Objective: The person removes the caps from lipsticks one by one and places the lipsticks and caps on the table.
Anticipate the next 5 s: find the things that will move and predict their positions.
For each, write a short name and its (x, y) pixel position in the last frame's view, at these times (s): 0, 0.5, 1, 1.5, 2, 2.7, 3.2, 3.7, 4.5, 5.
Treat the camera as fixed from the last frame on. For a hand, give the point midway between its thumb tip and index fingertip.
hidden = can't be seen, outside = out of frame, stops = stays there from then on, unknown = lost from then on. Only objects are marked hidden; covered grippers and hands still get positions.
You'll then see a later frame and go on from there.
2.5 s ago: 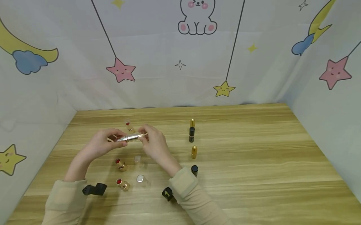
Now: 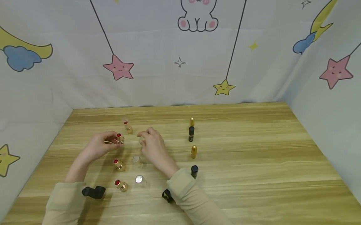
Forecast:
rose-gold lipstick with red tip: (120, 139) (122, 141) (124, 144) stops
left hand: (121, 141) (124, 145) (126, 146) (126, 147) (126, 148) (118, 145) (118, 132) (123, 129) (126, 129) (128, 130)
right hand: (137, 139) (135, 141) (135, 144) (134, 143) (134, 142) (129, 137) (125, 124) (124, 116) (116, 119) (118, 120)

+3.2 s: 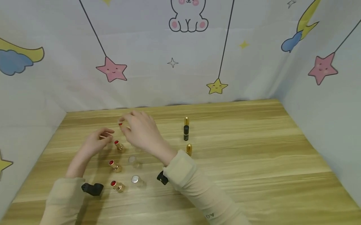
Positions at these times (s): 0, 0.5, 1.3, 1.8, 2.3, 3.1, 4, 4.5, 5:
clear plastic lipstick cap: (121, 124) (121, 124) hidden hidden hidden (119, 123) (126, 121) stops
left hand: (113, 133) (118, 130) (121, 130) (123, 131) (122, 132) (119, 129) stops
right hand: (119, 124) (118, 117) (111, 120) (113, 122) (114, 124) (117, 120) (124, 120) stops

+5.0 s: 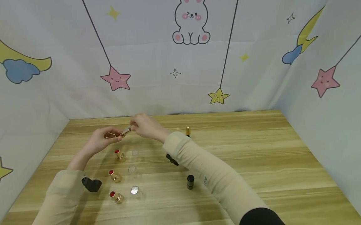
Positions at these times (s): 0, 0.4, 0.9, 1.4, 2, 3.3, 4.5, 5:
rose-gold lipstick with red tip: (124, 133) (123, 133) (121, 133) (120, 133) (120, 135) (123, 140) stops
clear plastic lipstick cap: (130, 129) (133, 127) (135, 125) (141, 127) (140, 132) (136, 138) stops
left hand: (120, 135) (120, 135) (119, 136) (117, 137) (119, 138) (122, 145) (123, 143) (119, 141)
right hand: (129, 127) (131, 125) (135, 123) (139, 125) (138, 133) (135, 138) (132, 138) (132, 136)

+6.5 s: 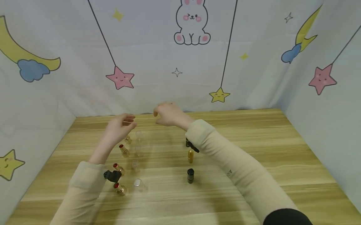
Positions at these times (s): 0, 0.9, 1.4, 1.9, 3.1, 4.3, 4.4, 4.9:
gold bullet lipstick: (189, 130) (189, 130) (189, 130) (189, 130) (189, 129) (187, 124) stops
gold bullet-shaped lipstick cap: (189, 127) (189, 127) (189, 127) (189, 127) (189, 125) (193, 121) stops
left hand: (134, 119) (170, 126) (180, 129) (184, 130) (184, 132) (184, 127) stops
right hand: (152, 120) (179, 119) (182, 123) (183, 126) (183, 127) (187, 120) stops

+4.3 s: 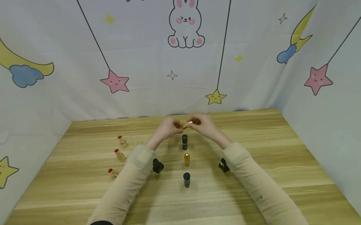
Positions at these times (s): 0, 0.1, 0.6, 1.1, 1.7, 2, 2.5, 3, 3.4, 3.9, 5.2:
gold bullet-shaped lipstick cap: (189, 124) (189, 124) (190, 123) (190, 123) (191, 124) (192, 123) (195, 123) (199, 124) (198, 127) (197, 129) (195, 133)
left hand: (180, 130) (180, 129) (180, 128) (180, 128) (181, 128) (180, 128) (179, 128) (178, 129) (178, 131) (177, 132) (177, 137)
right hand: (184, 123) (184, 123) (186, 123) (186, 123) (187, 123) (189, 123) (191, 122) (195, 123) (195, 126) (192, 128) (190, 134)

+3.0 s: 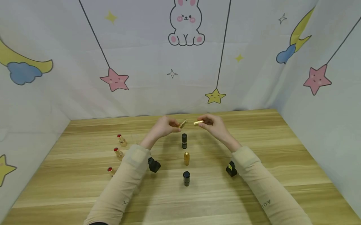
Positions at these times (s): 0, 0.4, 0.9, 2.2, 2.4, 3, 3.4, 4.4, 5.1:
gold bullet-shaped lipstick cap: (199, 122) (198, 126) (196, 128) (194, 133) (194, 133) (194, 132) (195, 133) (195, 131) hidden
left hand: (177, 128) (177, 130) (177, 131) (177, 136) (177, 135) (177, 134) (174, 132) (178, 139) (183, 144)
right hand: (194, 122) (194, 125) (192, 127) (189, 133) (189, 133) (189, 132) (191, 132) (184, 130) (177, 137)

